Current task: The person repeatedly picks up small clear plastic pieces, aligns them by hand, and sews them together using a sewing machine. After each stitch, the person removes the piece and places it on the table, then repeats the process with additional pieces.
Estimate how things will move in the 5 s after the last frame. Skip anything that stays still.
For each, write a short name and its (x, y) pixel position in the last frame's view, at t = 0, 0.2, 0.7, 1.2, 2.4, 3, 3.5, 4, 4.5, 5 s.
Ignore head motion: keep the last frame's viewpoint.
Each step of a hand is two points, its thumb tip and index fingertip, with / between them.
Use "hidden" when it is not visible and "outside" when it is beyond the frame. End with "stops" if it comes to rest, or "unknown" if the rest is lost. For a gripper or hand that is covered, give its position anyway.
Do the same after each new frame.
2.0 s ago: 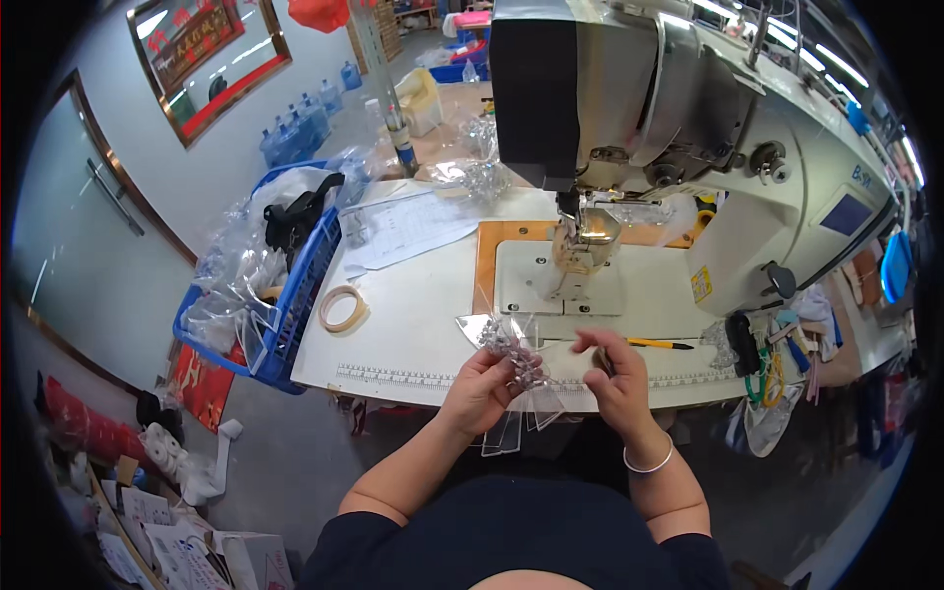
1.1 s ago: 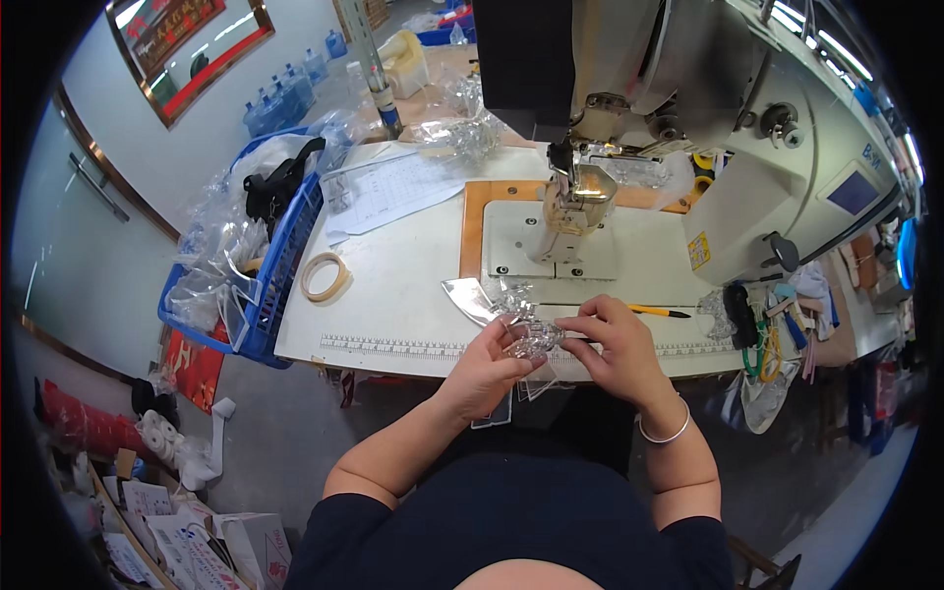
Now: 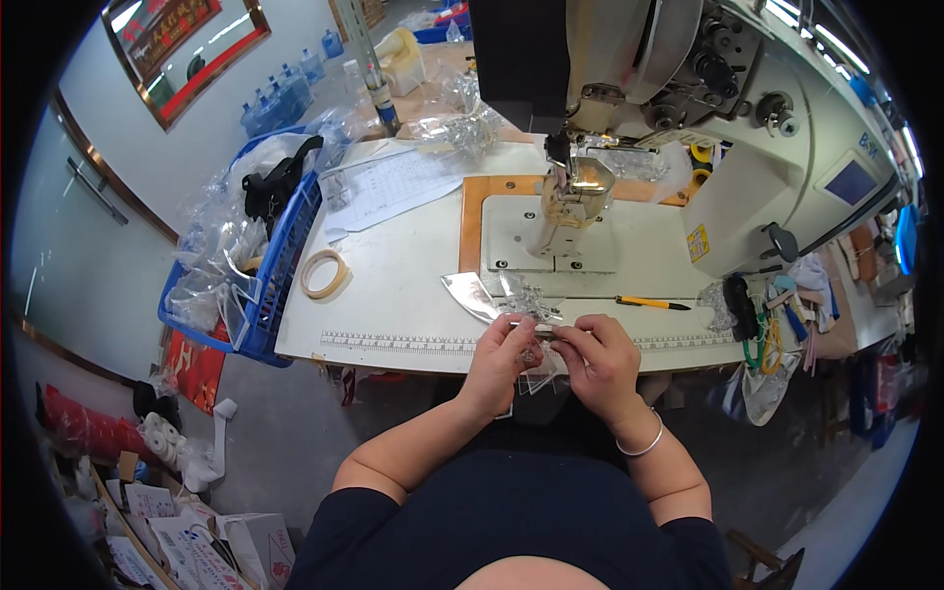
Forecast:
clear plastic shoe upper with rhinestone bow: (528, 324) (523, 320) (511, 314) (516, 365) (521, 378) (519, 374) (378, 204) (372, 232) stops
small thread snips: (549, 333) (551, 335) (571, 340) (552, 346) (535, 348) (542, 332) (642, 299) (647, 320) stops
plain clear plastic strap: hidden hidden hidden hidden hidden hidden hidden hidden (497, 301) (514, 294)
left hand: (525, 320)/(530, 322) (521, 317)/(526, 319) (503, 310)/(512, 304) (502, 356)/(509, 370) (516, 362)/(526, 378) (515, 357)/(527, 364) (387, 205)/(390, 204) (500, 315)/(478, 270) (505, 315)/(467, 263) (508, 322)/(494, 287)
right hand: (561, 345)/(565, 329) (562, 348)/(567, 330) (577, 344)/(583, 328) (568, 361)/(572, 335) (559, 360)/(554, 341) (581, 329)/(577, 318) (648, 306)/(655, 294) (528, 300)/(534, 281) (518, 297)/(525, 283) (553, 245)/(555, 247)

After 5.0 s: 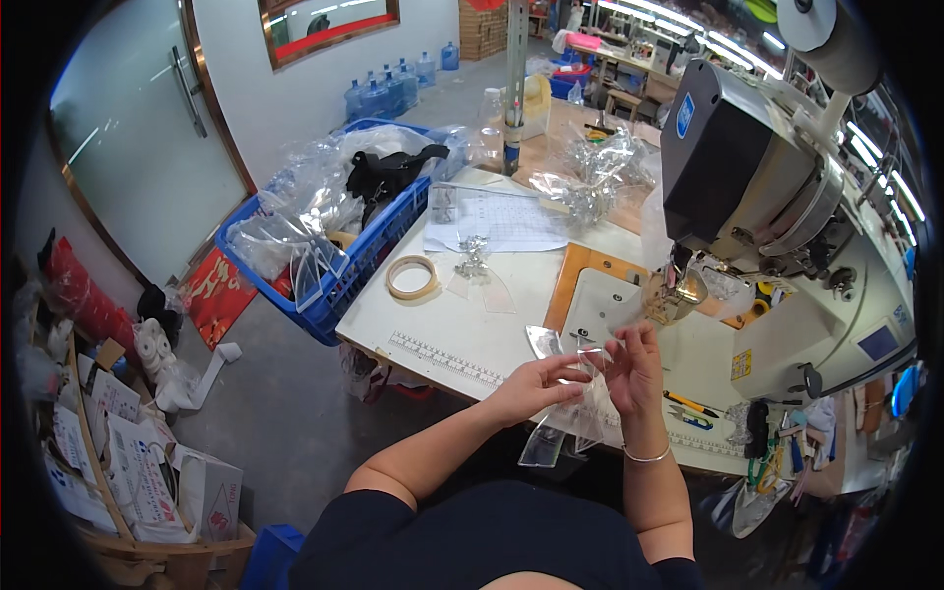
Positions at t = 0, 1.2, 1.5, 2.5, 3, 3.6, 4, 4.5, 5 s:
clear plastic shoe upper with rhinestone bow: hidden hidden (701, 305) (596, 391) (591, 376) stops
plain clear plastic strap: (590, 361) (557, 342) (552, 357) (570, 348) (570, 339) (570, 342) (570, 341) (571, 343) (593, 351)
left hand: (578, 385)/(568, 349) (567, 363)/(572, 352) (534, 360)/(540, 350) (586, 377)/(593, 372) (584, 378)/(586, 364) (584, 378)/(582, 362) (588, 378)/(583, 361) (589, 377)/(584, 361) (588, 377)/(587, 375)
right hand: (639, 331)/(639, 333) (684, 303)/(691, 294) (707, 296)/(700, 294) (612, 390)/(609, 379) (597, 388)/(608, 369) (602, 389)/(611, 373) (605, 388)/(615, 373) (601, 388)/(612, 375) (611, 384)/(613, 376)

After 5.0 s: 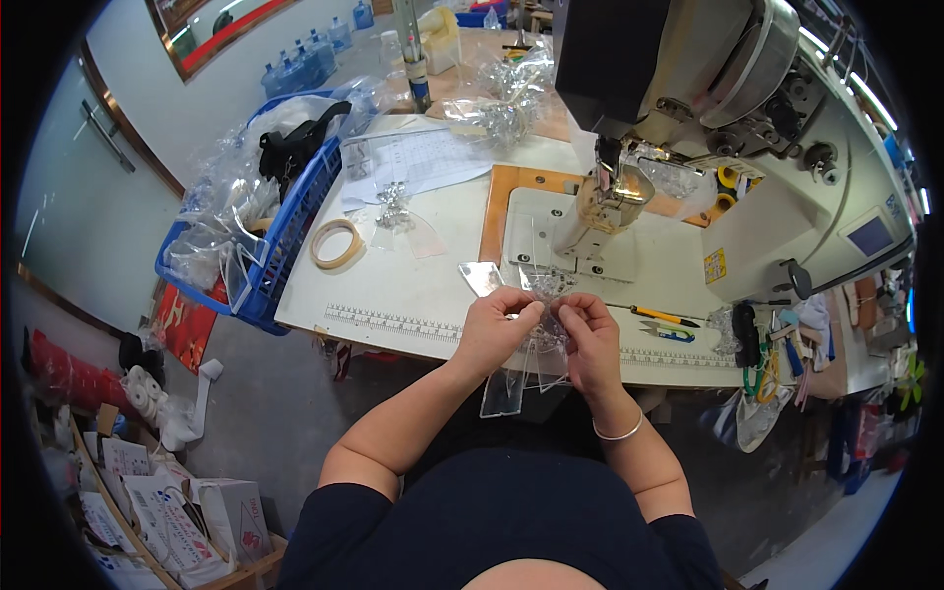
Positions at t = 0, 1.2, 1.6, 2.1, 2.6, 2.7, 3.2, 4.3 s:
clear plastic shoe upper with rhinestone bow: (546, 307) (564, 333) (559, 321) (563, 333) (560, 339) (560, 334) (570, 336) (629, 312)
plain clear plastic strap: (537, 277) (558, 290) (549, 279) (554, 287) (550, 291) (551, 286) (566, 295) (618, 279)
left hand: (537, 308)/(538, 305) (559, 337)/(555, 332) (554, 329)/(552, 327) (561, 340)/(557, 333) (557, 347)/(556, 338) (558, 341)/(556, 334) (569, 336)/(559, 332) (634, 317)/(642, 298)
right hand: (565, 311)/(565, 301) (580, 314)/(583, 298) (599, 299)/(582, 292) (580, 327)/(586, 304) (576, 333)/(587, 309) (572, 336)/(587, 310) (581, 347)/(590, 331) (657, 306)/(650, 307)

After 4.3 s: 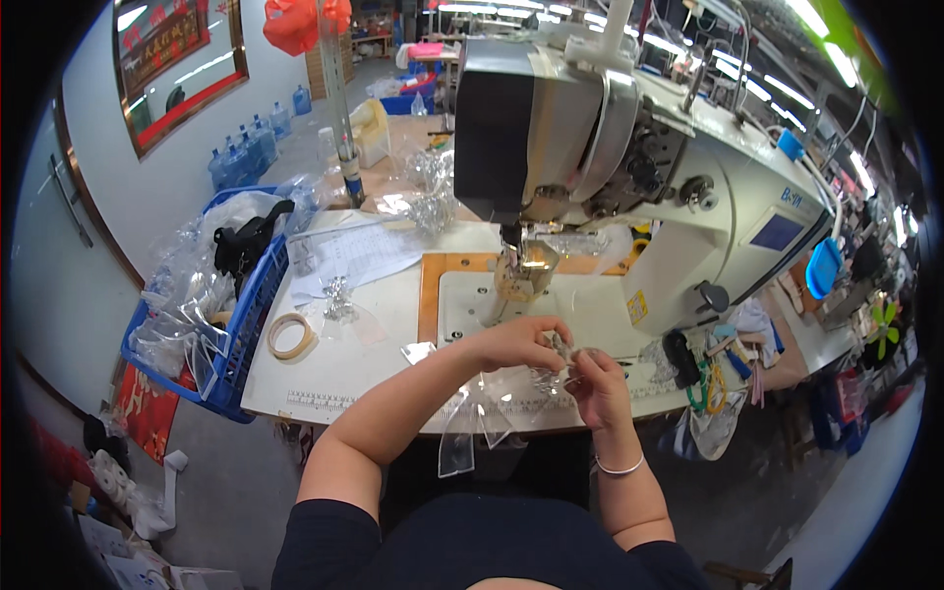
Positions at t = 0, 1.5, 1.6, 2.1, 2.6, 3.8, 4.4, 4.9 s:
clear plastic shoe upper with rhinestone bow: (558, 366) (505, 270) (504, 270) (503, 270) (502, 270) (467, 357) (473, 372) (477, 376)
small thread snips: (611, 376) (611, 376) (611, 376) (611, 376) (611, 376) hidden (497, 355) (501, 358)
plain clear plastic strap: (543, 339) (466, 267) (466, 267) (464, 268) (466, 267) (464, 320) (468, 414) (472, 420)
left hand: (562, 369)/(568, 351) (492, 251)/(497, 256) (492, 252)/(496, 257) (493, 253)/(495, 255) (492, 256)/(494, 255) (464, 359)/(463, 333) (473, 379)/(475, 351) (479, 384)/(483, 355)
right hand: (583, 355)/(576, 357) (538, 258)/(539, 252) (539, 258)/(540, 252) (539, 260)/(537, 257) (535, 259)/(543, 243) (584, 348)/(582, 333) (502, 367)/(508, 347) (508, 369)/(513, 352)

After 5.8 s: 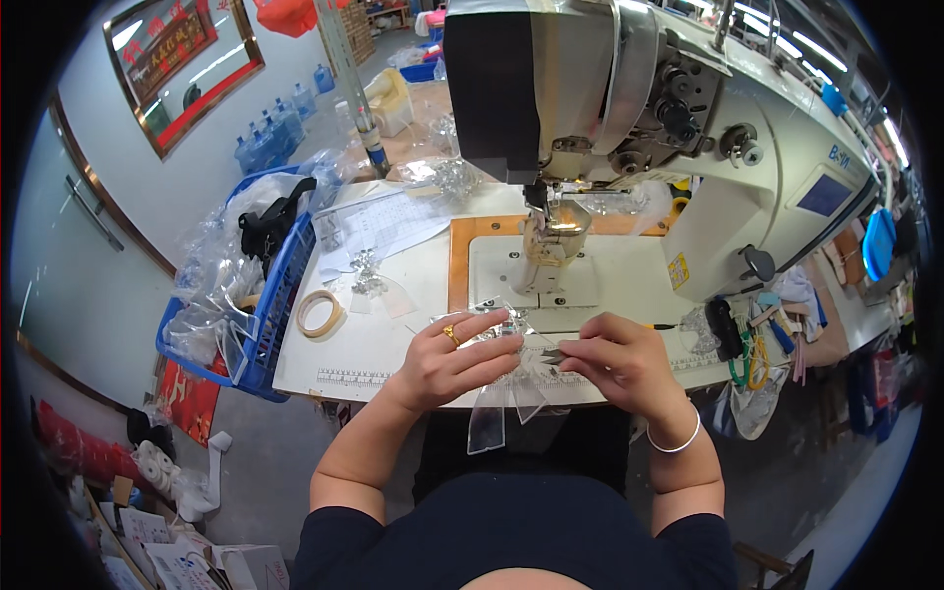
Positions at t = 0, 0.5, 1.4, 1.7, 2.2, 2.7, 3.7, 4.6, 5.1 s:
clear plastic shoe upper with rhinestone bow: (513, 339) (521, 355) (489, 337) (486, 338) (493, 336) (493, 330) (494, 324) stops
small thread snips: (558, 357) (548, 363) (547, 324) (560, 345) (562, 333) (561, 329) (559, 321) (554, 328) (549, 326)
plain clear plastic strap: (521, 410) (533, 424) (440, 372) (419, 381) (416, 357) (420, 339) (422, 331) (412, 328) (409, 329)
left hand: (500, 363)/(512, 357) (504, 368)/(513, 364) (481, 331)/(476, 313) (478, 326)/(474, 313) (466, 327)/(480, 315) (490, 333)/(486, 316) (491, 327)/(486, 309) (488, 327)/(481, 308) (485, 325)/(478, 306)
right hand: (569, 367)/(572, 350) (560, 374)/(564, 357) (519, 342)/(524, 327) (530, 339)/(545, 331) (539, 326)/(550, 324) (541, 327)/(550, 327) (530, 324)/(545, 316) (519, 336)/(531, 320) (518, 332)/(527, 319)

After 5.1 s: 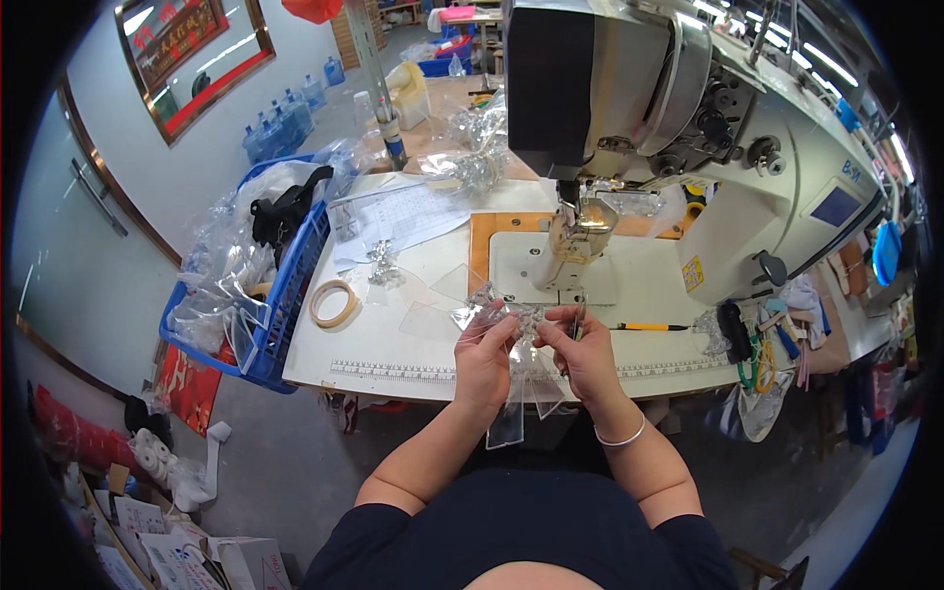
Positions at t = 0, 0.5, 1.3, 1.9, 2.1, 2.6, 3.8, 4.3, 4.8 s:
clear plastic shoe upper with rhinestone bow: (516, 317) (515, 306) (512, 313) (511, 315) (509, 312) (481, 302) (537, 399) (559, 324) (563, 288)
small thread snips: (577, 322) (552, 354) (557, 362) (555, 366) (552, 363) (616, 319) hidden hidden hidden
plain clear plastic strap: (431, 322) (504, 401) (511, 386) (510, 387) (511, 384) (515, 349) (502, 438) hidden hidden
left hand: (508, 320)/(501, 300) (511, 312)/(512, 296) (512, 333)/(518, 307) (525, 339)/(520, 308) (525, 334)/(518, 308) (489, 310)/(485, 289) (544, 379)/(554, 386) (533, 287)/(563, 286) (565, 284)/(567, 277)
right hand: (541, 327)/(549, 315) (536, 349)/(537, 336) (544, 362)/(538, 357) (539, 366)/(537, 365) (538, 363)/(535, 363) (605, 334)/(622, 307) (571, 376)/(551, 347) (586, 315)/(592, 297) (586, 274)/(600, 258)

